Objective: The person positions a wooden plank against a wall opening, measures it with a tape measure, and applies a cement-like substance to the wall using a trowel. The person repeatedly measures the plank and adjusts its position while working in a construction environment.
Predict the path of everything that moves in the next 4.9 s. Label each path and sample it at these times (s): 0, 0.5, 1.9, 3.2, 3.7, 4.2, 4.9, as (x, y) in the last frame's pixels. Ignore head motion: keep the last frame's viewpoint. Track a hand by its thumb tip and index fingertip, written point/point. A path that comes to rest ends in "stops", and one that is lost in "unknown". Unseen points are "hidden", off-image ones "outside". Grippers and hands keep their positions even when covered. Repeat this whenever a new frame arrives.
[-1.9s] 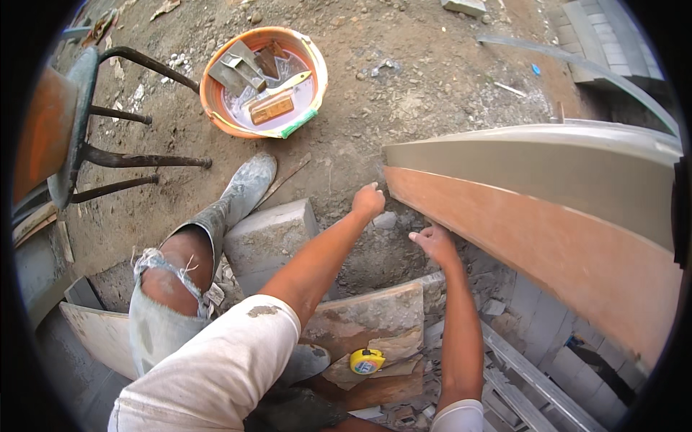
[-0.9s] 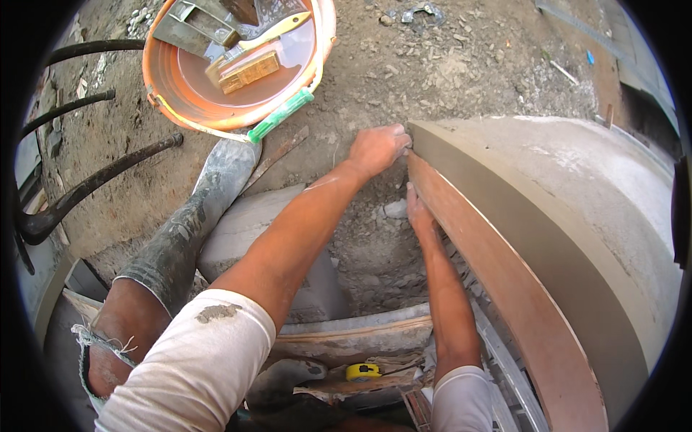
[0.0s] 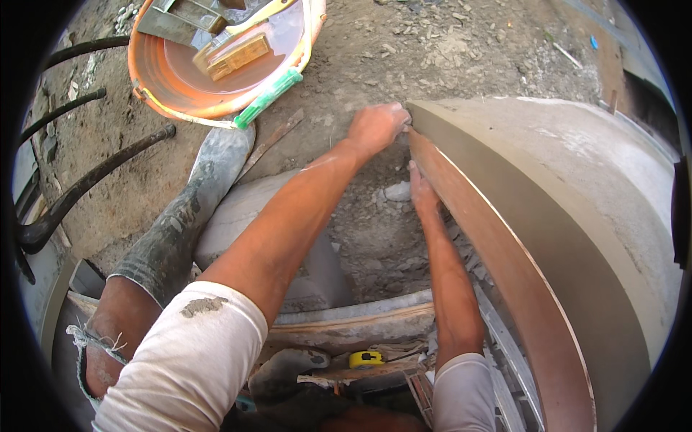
yellow tape measure: (365, 360) (365, 360) (365, 360) (365, 360) (348, 343) (423, 362) (444, 351)
long wooden plank: (514, 270) (528, 307) hidden (619, 41) hidden hidden hidden
left hand: (405, 126)/(403, 121) (382, 154)/(375, 140) (557, 339)/(644, 302) (544, 275)/(510, 190) (511, 246)/(498, 166) (451, 322)/(448, 285) (424, 341)/(434, 294)
right hand: (409, 165)/(424, 155) (415, 226)/(426, 214) (524, 173)/(524, 154) (526, 325)/(526, 314) (325, 336)/(370, 333) (419, 366)/(425, 312) (403, 347)/(455, 330)

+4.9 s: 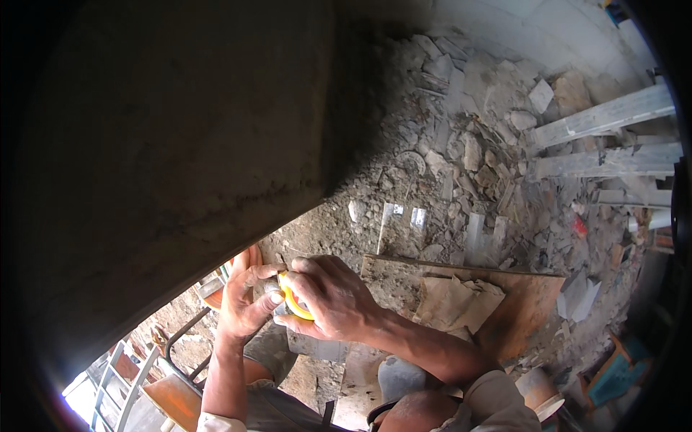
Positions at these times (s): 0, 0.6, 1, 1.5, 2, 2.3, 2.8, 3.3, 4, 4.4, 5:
yellow tape measure: (295, 297) (297, 290) (368, 327) (438, 349) (366, 408) (308, 380) (303, 364) (312, 358) (292, 413) (457, 371) (452, 367)
long wooden plank: hidden hidden hidden (241, 226) (189, 67) (146, 83) (151, 122) (164, 149) (202, 118) (124, 175) (111, 192)
left hand: (285, 302)/(282, 271) (269, 281)/(269, 267) (256, 276)/(262, 270) (256, 268)/(267, 240) (237, 219)/(248, 201) (191, 237)/(232, 194) (194, 223)/(228, 200) (190, 218)/(227, 199) (258, 229)/(223, 208) (275, 216)/(204, 217) (270, 212)/(199, 217)
right hand: (284, 314)/(287, 278) (290, 310)/(290, 261) (356, 339)/(360, 320) (432, 317)/(436, 316) (409, 309)/(406, 307) (331, 270)/(334, 269) (318, 255)/(326, 253) (319, 253)/(328, 249) (336, 327)/(338, 324) (456, 339)/(463, 340) (451, 335)/(456, 335)

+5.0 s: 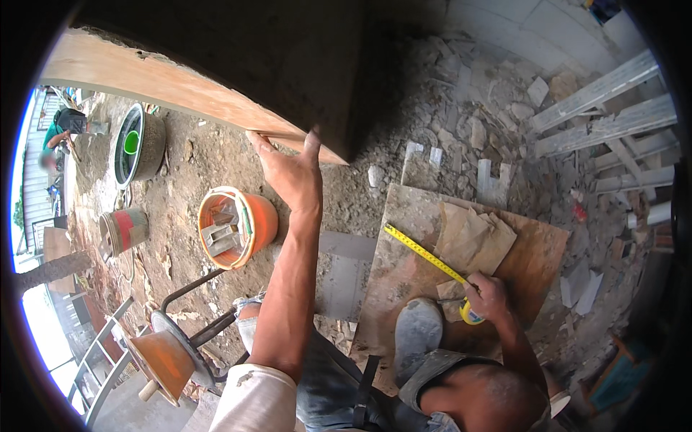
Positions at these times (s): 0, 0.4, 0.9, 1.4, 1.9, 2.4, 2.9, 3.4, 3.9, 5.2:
yellow tape measure: (471, 311) (473, 310) (399, 239) (339, 200) (355, 193) (367, 188) (439, 286) (460, 321) (479, 324) (479, 324)
long wooden plank: (178, 86) (189, 90) (190, 115) (194, 109) (222, 116) (232, 121) (193, 89) (90, 64) hidden (116, 69)
left hand: (316, 129)/(248, 131) (316, 130)/(248, 132) (326, 128)/(256, 128) (326, 126)/(256, 125) (324, 122)/(256, 124) (328, 123)/(259, 123) (331, 128)/(264, 123) (321, 129)/(254, 129) (272, 141)/(261, 135) (260, 123)/(269, 123)
right hand: (467, 285)/(471, 286) (468, 285)/(472, 286) (428, 173)/(431, 170) (362, 119)/(368, 113) (374, 116)/(378, 110) (383, 115)/(383, 109) (449, 238)/(457, 230) (449, 297)/(467, 300) (410, 205)/(426, 175) (430, 268)/(431, 266)

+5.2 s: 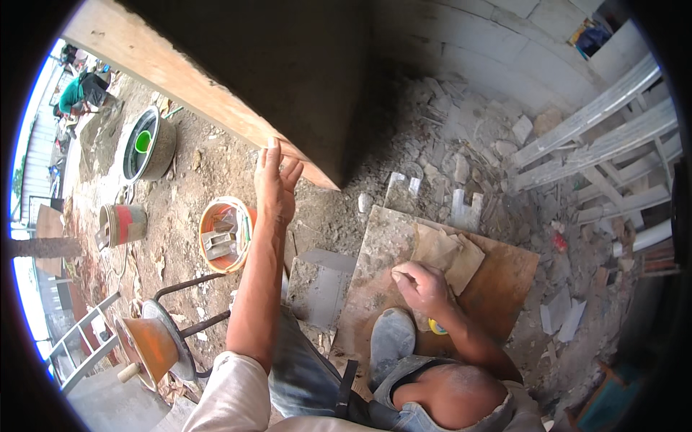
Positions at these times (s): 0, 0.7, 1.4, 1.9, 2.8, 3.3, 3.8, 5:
left hand: (269, 143)/(275, 145) (267, 146)/(270, 148) (257, 154)/(258, 162) (263, 367)/(239, 340) (262, 430)/(265, 419) outside outside outside
right hand: (396, 273)/(397, 271) (416, 268)/(417, 265) (422, 266)/(423, 265) (399, 321)/(363, 295) outside outside (222, 425)/(221, 425) outside

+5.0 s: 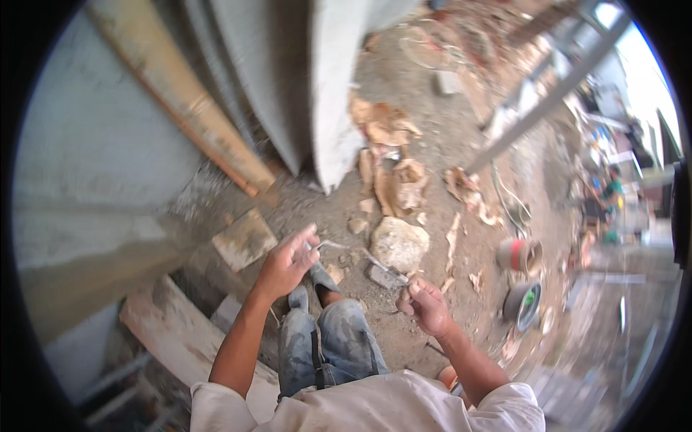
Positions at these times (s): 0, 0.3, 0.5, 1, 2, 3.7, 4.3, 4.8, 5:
bent metal rod clamp: (365, 254) (468, 400) outside outside outside outside outside outside outside
left hand: (315, 254)/(311, 229) (453, 392)/(430, 392) outside/(489, 428) outside outside outside outside outside outside
right hand: (411, 285)/(409, 299) outside/(462, 425) outside outside outside outside outside outside outside

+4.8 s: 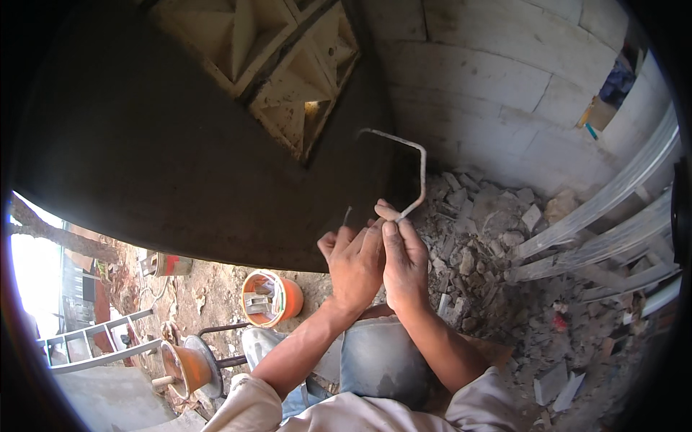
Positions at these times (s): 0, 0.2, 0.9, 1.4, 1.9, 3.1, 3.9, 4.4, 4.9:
bent metal rod clamp: (423, 178) (451, 149) (446, 203) (386, 186) (378, 169) (364, 170) (379, 157) (418, 155) (464, 139)
left hand: (386, 246)/(386, 235) (335, 318)/(337, 306) (275, 276)/(223, 261) (275, 269)/(230, 253) (270, 270)/(228, 253) (273, 273)/(232, 254) (259, 275)/(232, 254) stops
right hand: (394, 223)/(384, 207) (446, 187)/(436, 171) (434, 226)/(414, 201) (377, 208)/(350, 194) (365, 187)/(343, 174) (348, 185)/(325, 179) (352, 181)/(349, 162) (396, 208)/(405, 173) (458, 206)/(443, 190)

